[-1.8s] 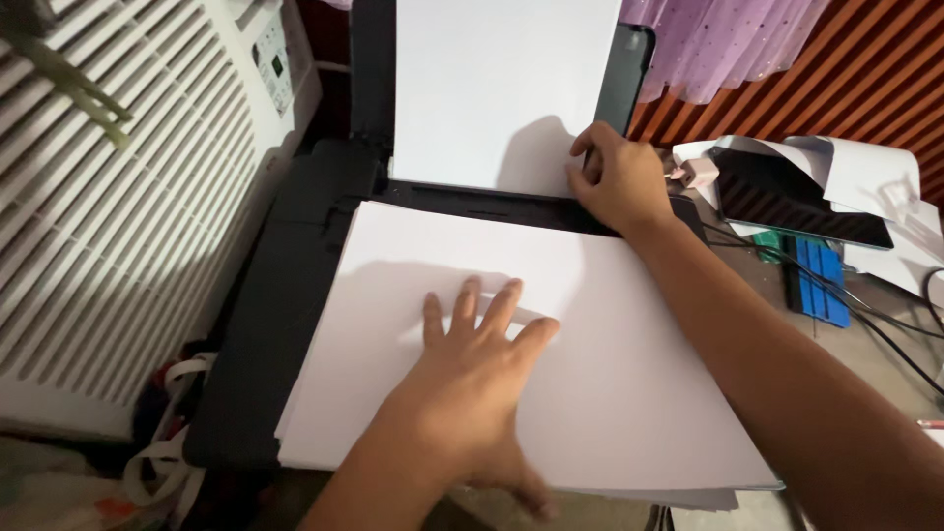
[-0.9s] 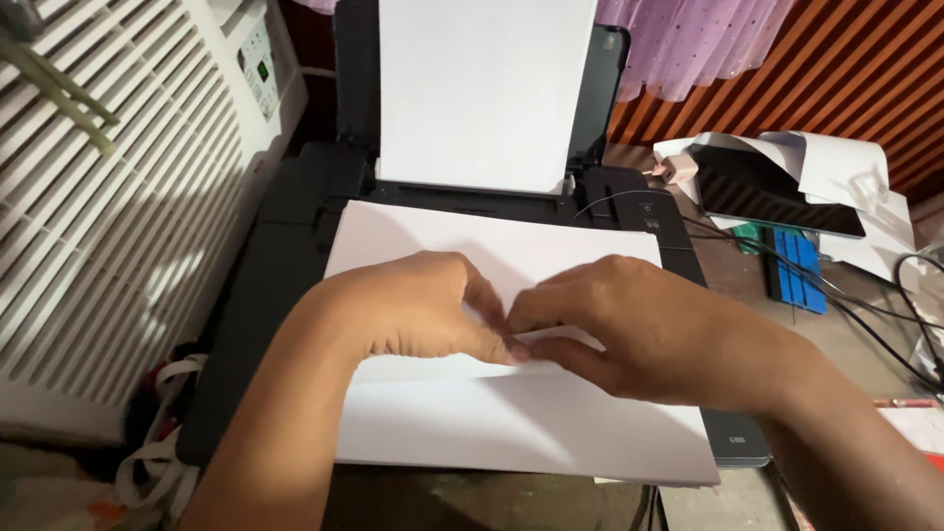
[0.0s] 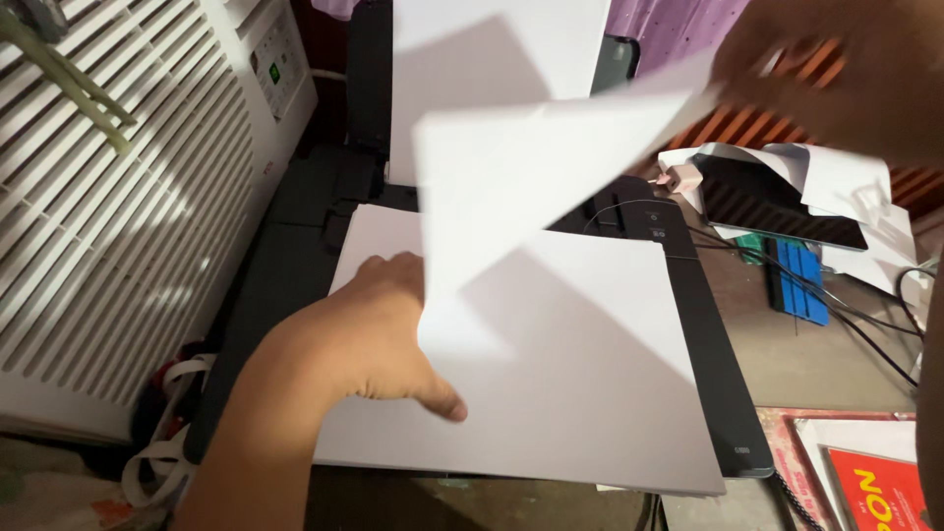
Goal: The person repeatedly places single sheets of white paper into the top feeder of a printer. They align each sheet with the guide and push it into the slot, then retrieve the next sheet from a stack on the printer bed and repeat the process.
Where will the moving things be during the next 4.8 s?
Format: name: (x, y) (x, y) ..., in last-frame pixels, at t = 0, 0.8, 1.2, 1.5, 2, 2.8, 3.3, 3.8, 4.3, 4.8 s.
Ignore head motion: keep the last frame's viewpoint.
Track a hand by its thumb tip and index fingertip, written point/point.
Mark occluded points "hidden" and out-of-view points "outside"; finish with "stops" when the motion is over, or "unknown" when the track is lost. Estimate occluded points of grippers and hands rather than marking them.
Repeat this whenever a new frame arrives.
white paper sheet: (509, 184) (511, 86) (493, 93) (508, 99) (498, 101) (491, 93) stops
left hand: (460, 428)/(436, 319) (493, 405)/(430, 255) stops
right hand: (726, 106)/(728, 88) (608, 75)/(614, 72) (576, 123)/(584, 118) (582, 158)/(596, 156) (587, 135)/(598, 133) (576, 149)/(587, 135) (570, 164)/(581, 147) (567, 165)/(583, 141) (560, 189)/(585, 138) (568, 167)/(590, 139)

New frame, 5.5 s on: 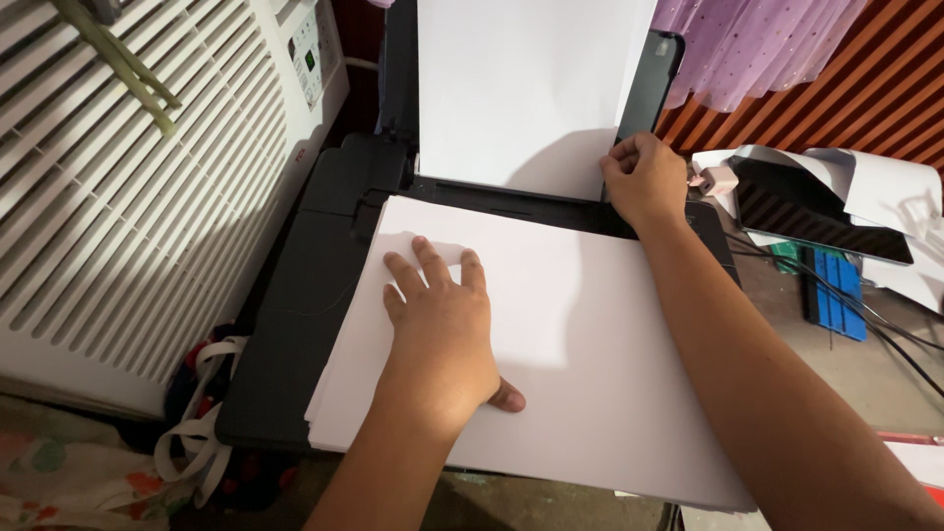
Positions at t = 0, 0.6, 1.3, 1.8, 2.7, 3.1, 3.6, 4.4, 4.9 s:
white paper sheet: (524, 91) (525, 88) (528, 83) (537, 87) (546, 76) stops
white paper sheet: (528, 345) (528, 345) (528, 345) (528, 345) (524, 334) (528, 339) (529, 328) (529, 325) (532, 335)
left hand: (519, 414)/(461, 254) (523, 414)/(461, 253) (445, 110)/(396, 88) (477, 98)/(424, 61) (462, 490)/(514, 311) (457, 489)/(513, 328) (507, 425)/(482, 394) (476, 448)/(472, 391) (465, 443)/(469, 378)
right hand: (605, 163)/(616, 163) (604, 167)/(615, 162) (633, 146)/(637, 139) (619, 154)/(623, 137) (579, 488)/(560, 333) (582, 502)/(548, 351) (551, 444)/(554, 392) (568, 438)/(560, 383) (583, 464)/(566, 388)

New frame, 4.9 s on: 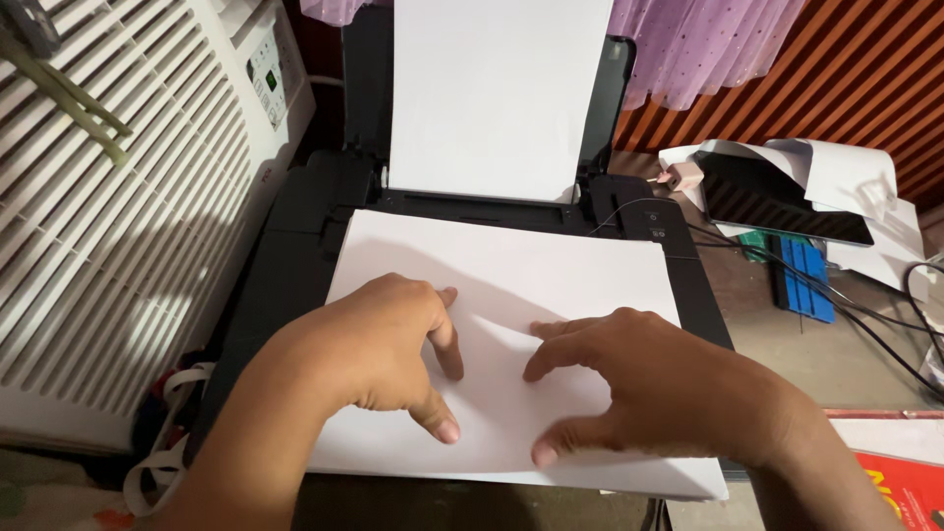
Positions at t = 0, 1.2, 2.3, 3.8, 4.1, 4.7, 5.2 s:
white paper sheet: (504, 336) (499, 334) (503, 321) (605, 67) (524, 70) (504, 83) (495, 87)
left hand: (436, 445)/(441, 382) (442, 495)/(474, 327) (487, 396)/(456, 382) (413, 372)/(383, 266) (414, 375)/(372, 267) (412, 380)/(374, 273) (415, 379)/(374, 275)
right hand: (552, 458)/(536, 385) (618, 505)/(540, 393) (619, 364)/(590, 355) outside/(778, 2) (635, 63)/(633, 61) (575, 166)/(579, 168) (573, 169)/(588, 170)

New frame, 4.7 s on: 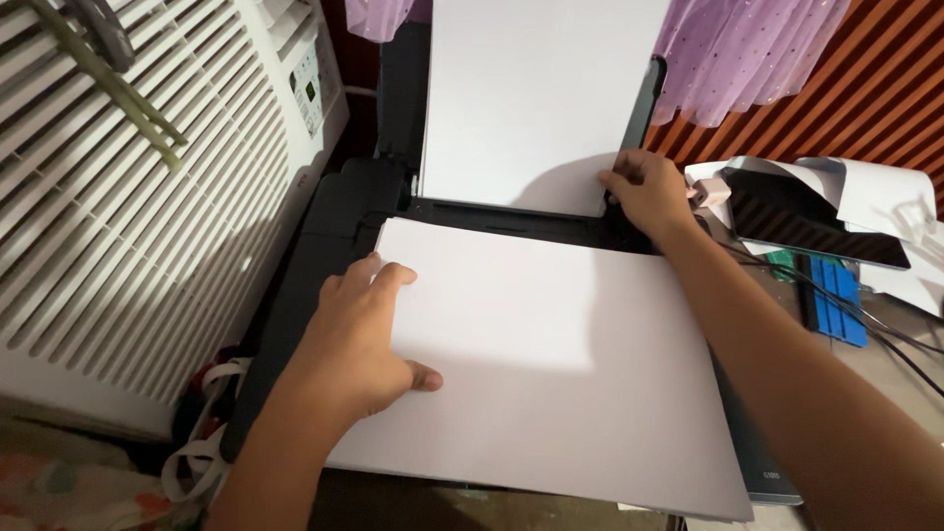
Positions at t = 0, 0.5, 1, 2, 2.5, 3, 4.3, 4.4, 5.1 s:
white paper sheet: (531, 361) (531, 361) (531, 361) (531, 361) (532, 361) (535, 362) (539, 366) (540, 367) (552, 327)
left hand: (442, 393)/(405, 284) (445, 392)/(405, 286) (449, 393)/(409, 283) (444, 390)/(401, 299) (455, 513)/(472, 348) (451, 494)/(453, 326) (427, 360)/(421, 355) (444, 331)/(440, 328) (489, 356)/(400, 270)
right hand: (604, 179)/(607, 181) (602, 182)/(617, 183) (603, 185)/(613, 187) (554, 503)/(533, 353) (588, 520)/(529, 359) (590, 528)/(517, 359) (492, 431)/(521, 351) (488, 447)/(520, 353) (581, 343)/(542, 325)

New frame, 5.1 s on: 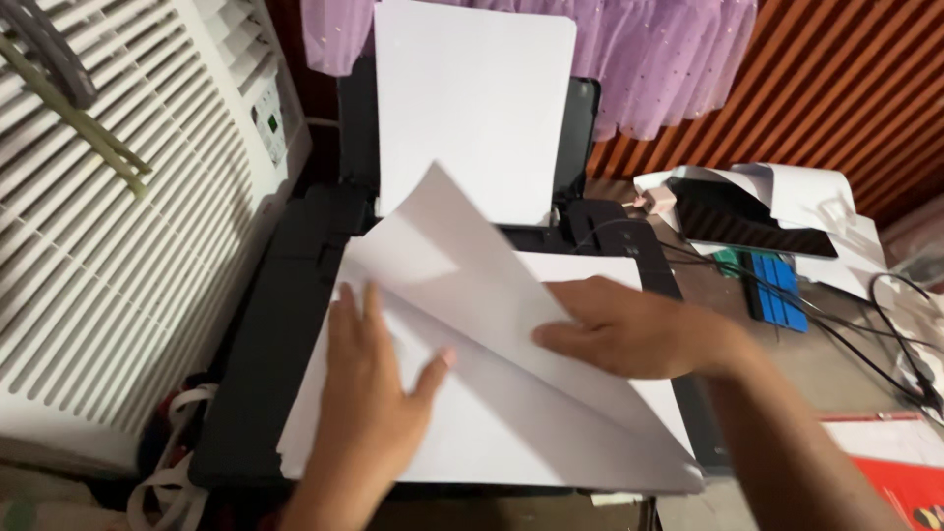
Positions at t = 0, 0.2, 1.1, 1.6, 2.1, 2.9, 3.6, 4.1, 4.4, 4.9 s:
white paper sheet: (501, 317) (523, 163) (479, 95) (474, 111) (468, 113) (467, 112) (466, 115) stops
left hand: (451, 351)/(364, 277) (466, 366)/(394, 293) (467, 358)/(392, 294) unknown
right hand: (526, 328)/(495, 317) (585, 160)/(590, 128) (537, 108)/(536, 102) (549, 204)/(556, 191) (542, 203)/(557, 198) (538, 203)/(551, 201) (549, 199)/(554, 190) (545, 197)/(549, 194) (544, 199)/(546, 195) (546, 192)/(553, 176)

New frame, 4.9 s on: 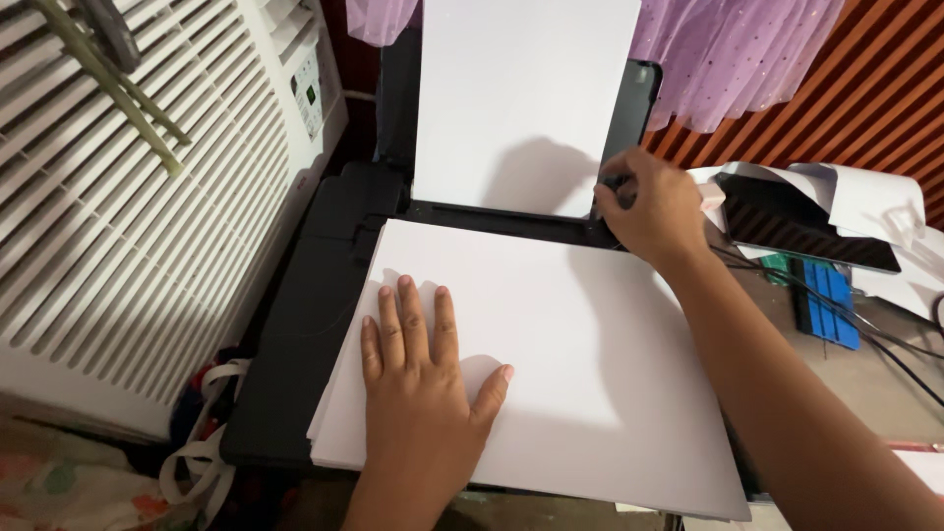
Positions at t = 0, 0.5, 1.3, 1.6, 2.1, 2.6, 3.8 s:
white paper sheet: (524, 357) (524, 357) (529, 347) (531, 342) (554, 351) (541, 355) (549, 105)
left hand: (505, 370)/(433, 289) (505, 369)/(433, 291) (507, 365)/(434, 294) (506, 364)/(434, 294) (507, 369)/(436, 292) (505, 372)/(434, 296) (523, 406)/(467, 330)
right hand: (597, 193)/(606, 177) (585, 468)/(559, 327) (659, 300)/(682, 258) (694, 253)/(703, 249) (739, 267)/(673, 261) (628, 184)/(553, 273) (618, 60)/(618, 42)

